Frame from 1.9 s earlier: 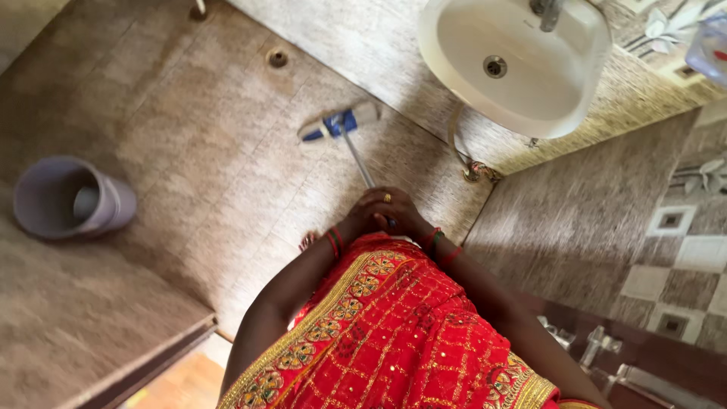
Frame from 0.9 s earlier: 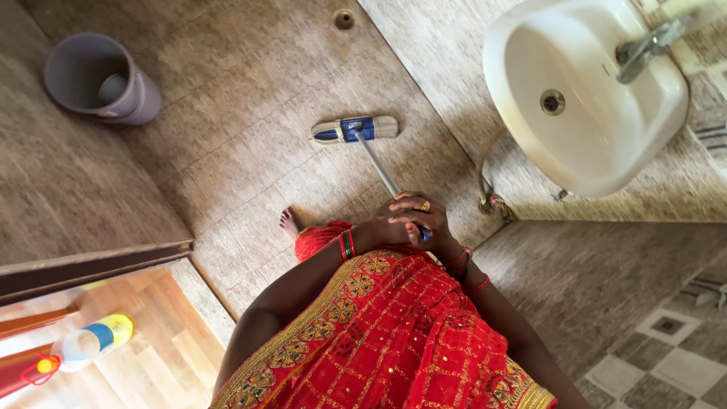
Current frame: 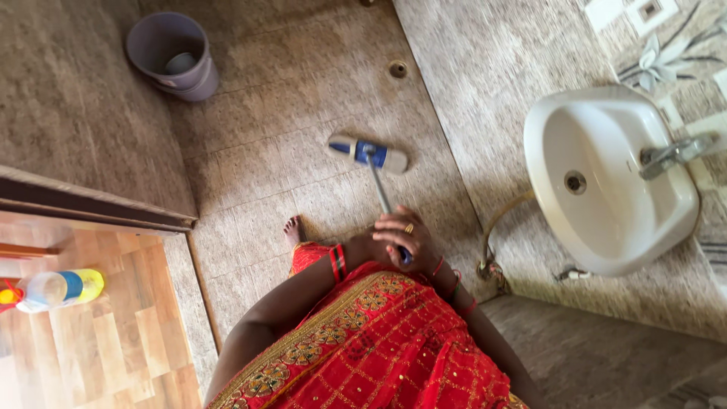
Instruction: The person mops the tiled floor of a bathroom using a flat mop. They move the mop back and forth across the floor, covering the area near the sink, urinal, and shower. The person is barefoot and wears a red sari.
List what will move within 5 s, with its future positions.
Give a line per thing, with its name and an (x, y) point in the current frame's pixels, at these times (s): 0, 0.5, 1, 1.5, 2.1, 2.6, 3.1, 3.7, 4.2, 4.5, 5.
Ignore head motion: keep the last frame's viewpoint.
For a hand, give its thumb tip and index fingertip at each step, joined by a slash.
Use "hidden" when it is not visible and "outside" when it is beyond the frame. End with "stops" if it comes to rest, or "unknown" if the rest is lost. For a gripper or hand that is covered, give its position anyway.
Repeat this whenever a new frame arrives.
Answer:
flat mop with blue and white head: (370, 156) (348, 148) (349, 131) (304, 171) (281, 138) (240, 202) (234, 204) (240, 169) (199, 217) (208, 210) (210, 189)
left hand: (408, 251)/(411, 247) (403, 243)/(401, 242) (393, 223)/(390, 220) (380, 242)/(381, 239) (360, 219)/(358, 212) (344, 240)/(341, 233) (344, 251)/(335, 247) (335, 245)/(335, 243) (328, 254)/(326, 247) (320, 248)/(321, 239) (318, 253)/(320, 248)
right hand: (385, 244)/(377, 235) (390, 246)/(383, 241) (392, 216)/(387, 213) (353, 246)/(344, 252) (342, 219)/(331, 221) (306, 240)/(298, 245) (288, 271)/(287, 266) (284, 254)/(276, 255) (266, 268)/(265, 267) (267, 266)/(270, 265) (272, 276)/(268, 278)

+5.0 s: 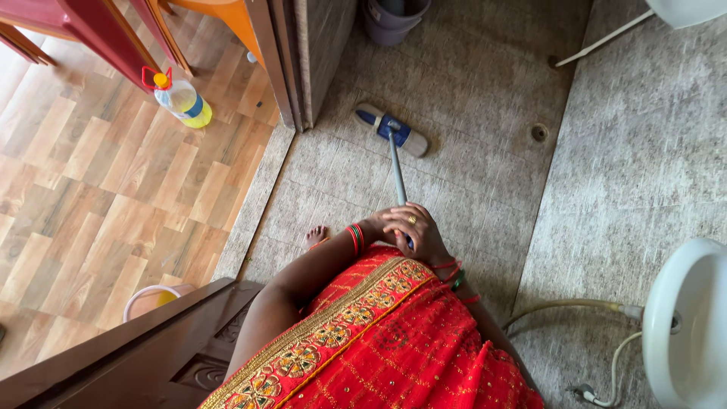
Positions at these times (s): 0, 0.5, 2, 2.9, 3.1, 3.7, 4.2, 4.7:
flat mop with blue and white head: (392, 132) (362, 138) (382, 144) (381, 150) (380, 153) (398, 135) (396, 138) (382, 156)
left hand: (409, 239)/(411, 236) (424, 231)/(425, 229) (417, 231)/(420, 228) (389, 240)/(395, 234) (396, 240)/(398, 236) (379, 235)/(390, 229) (365, 243)/(377, 239) (381, 251)/(386, 247)
right hand: (397, 230)/(390, 228) (411, 219)/(403, 222) (409, 221)/(401, 221) (383, 219)/(377, 207) (385, 218)/(376, 215) (350, 230)/(354, 205) (348, 225)/(347, 209) (371, 218)/(366, 216)

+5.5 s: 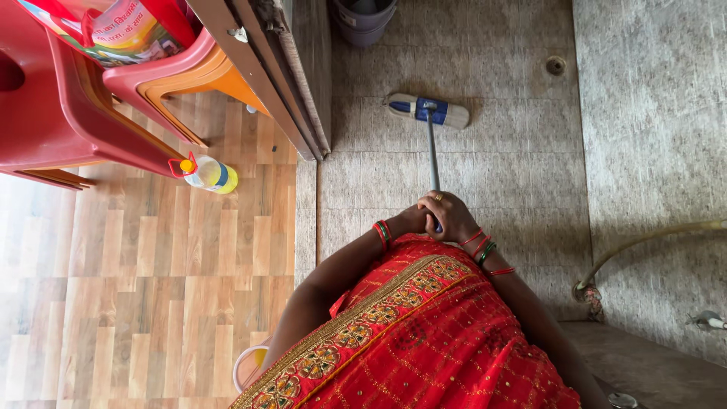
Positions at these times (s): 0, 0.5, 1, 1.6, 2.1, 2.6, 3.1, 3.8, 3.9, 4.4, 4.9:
flat mop with blue and white head: (429, 112) (424, 148) (435, 131) (432, 176) (434, 192) (451, 141) (441, 203) (458, 152) (460, 142) (463, 173) (460, 208)
left hand: (438, 226)/(442, 220) (431, 236)/(439, 228) (412, 235)/(416, 235) (405, 247)/(419, 243) (407, 267)/(418, 265) (404, 249)/(415, 242) (407, 266)/(421, 263) (406, 248)/(422, 239) (404, 247)/(418, 240) (411, 252)/(420, 251) (425, 273)/(432, 273)
right hand: (429, 216)/(423, 206) (420, 216)/(416, 212) (399, 230)/(391, 214) (389, 250)/(385, 241) (391, 269)/(388, 264) (394, 249)/(392, 234) (390, 268)/(387, 262) (385, 251)/(387, 229) (384, 249)/(388, 227) (390, 253)/(393, 236) (388, 273)/(393, 271)

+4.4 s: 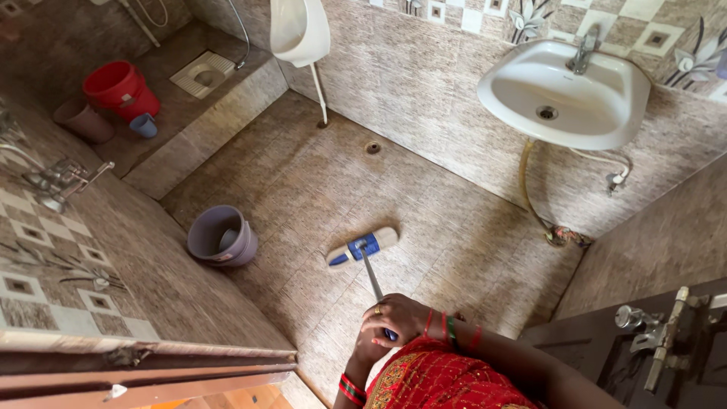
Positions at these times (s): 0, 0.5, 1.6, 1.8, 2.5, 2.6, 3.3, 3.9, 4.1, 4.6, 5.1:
flat mop with blue and white head: (363, 249) (381, 267) (373, 264) (376, 271) (350, 231) (350, 228) (352, 281) (330, 244) (325, 231) (328, 275) (327, 280)
left hand: (399, 326)/(403, 319) (418, 328)/(422, 323) (404, 323)/(409, 313) (410, 334)/(412, 319) (408, 318)/(409, 306) (409, 320)/(409, 303) (434, 332)/(433, 322) (418, 322)/(418, 311) (408, 319)/(405, 300) (422, 314)/(422, 305) (429, 307)/(428, 307)
right hand: (375, 343)/(367, 331) (382, 356)/(386, 351) (381, 340)/(390, 335) (381, 349)/(385, 345) (395, 325)/(396, 318) (395, 330)/(402, 324) (400, 342)/(400, 343) (398, 325)/(406, 324) (396, 332)/(407, 323) (392, 326)/(405, 321) (396, 320)/(407, 316)

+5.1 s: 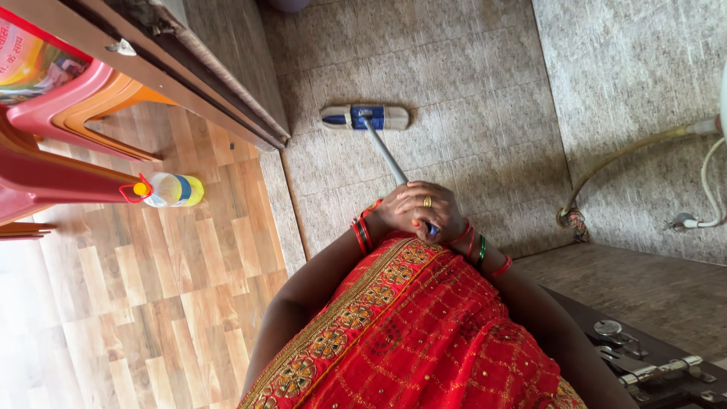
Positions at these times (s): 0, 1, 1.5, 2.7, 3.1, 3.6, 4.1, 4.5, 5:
flat mop with blue and white head: (367, 119) (372, 114) (382, 133) (399, 164) (400, 173) (414, 102) (416, 136) (423, 147) (464, 102)
left hand: (433, 214)/(430, 210) (407, 206)/(413, 196) (402, 214)/(404, 207) (392, 218)/(400, 216) (396, 218)/(405, 214) (399, 207)/(408, 204) (397, 212)/(406, 209) (392, 215)/(403, 206) (415, 193)/(426, 183)
right hand: (412, 218)/(421, 219) (395, 205)/(392, 206) (392, 217)/(390, 216) (377, 236)/(369, 224) (383, 235)/(371, 228) (387, 216)/(375, 203) (387, 218)/(377, 206) (384, 221)/(372, 217) (415, 197)/(406, 190)

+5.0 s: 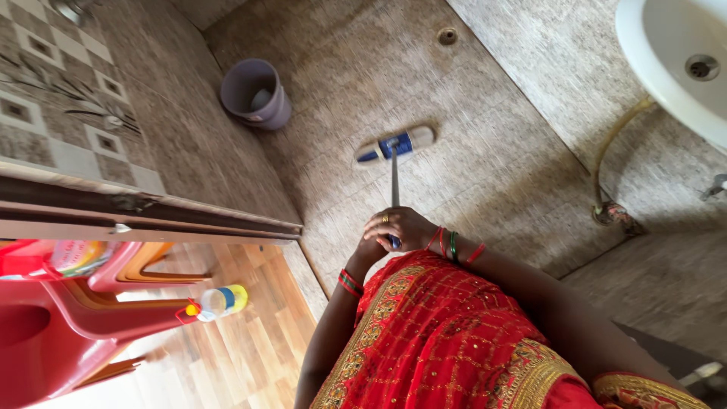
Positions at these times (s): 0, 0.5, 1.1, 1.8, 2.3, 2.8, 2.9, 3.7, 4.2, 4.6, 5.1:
flat mop with blue and white head: (394, 147) (421, 123) (426, 132) (397, 94) (398, 142) (371, 145) (363, 139) (337, 163) (339, 150) (351, 127) (351, 167)
left hand: (397, 236)/(403, 223) (450, 232)/(452, 211) (472, 230)/(474, 223) (454, 204)/(451, 196) (476, 182)/(477, 181) (467, 181)/(470, 177) (460, 177)/(468, 171) (445, 195)/(448, 188) (439, 208)/(439, 205) (405, 227)/(401, 208) (415, 233)/(415, 229)
right hand: (379, 241)/(368, 238) (439, 228)/(427, 221) (459, 231)/(459, 222) (442, 200)/(453, 196) (449, 185)/(452, 183) (442, 180)/(446, 179) (435, 171)/(437, 172) (396, 193)/(412, 194) (397, 209)/(400, 213) (389, 231)/(400, 225) (378, 235)/(392, 234)

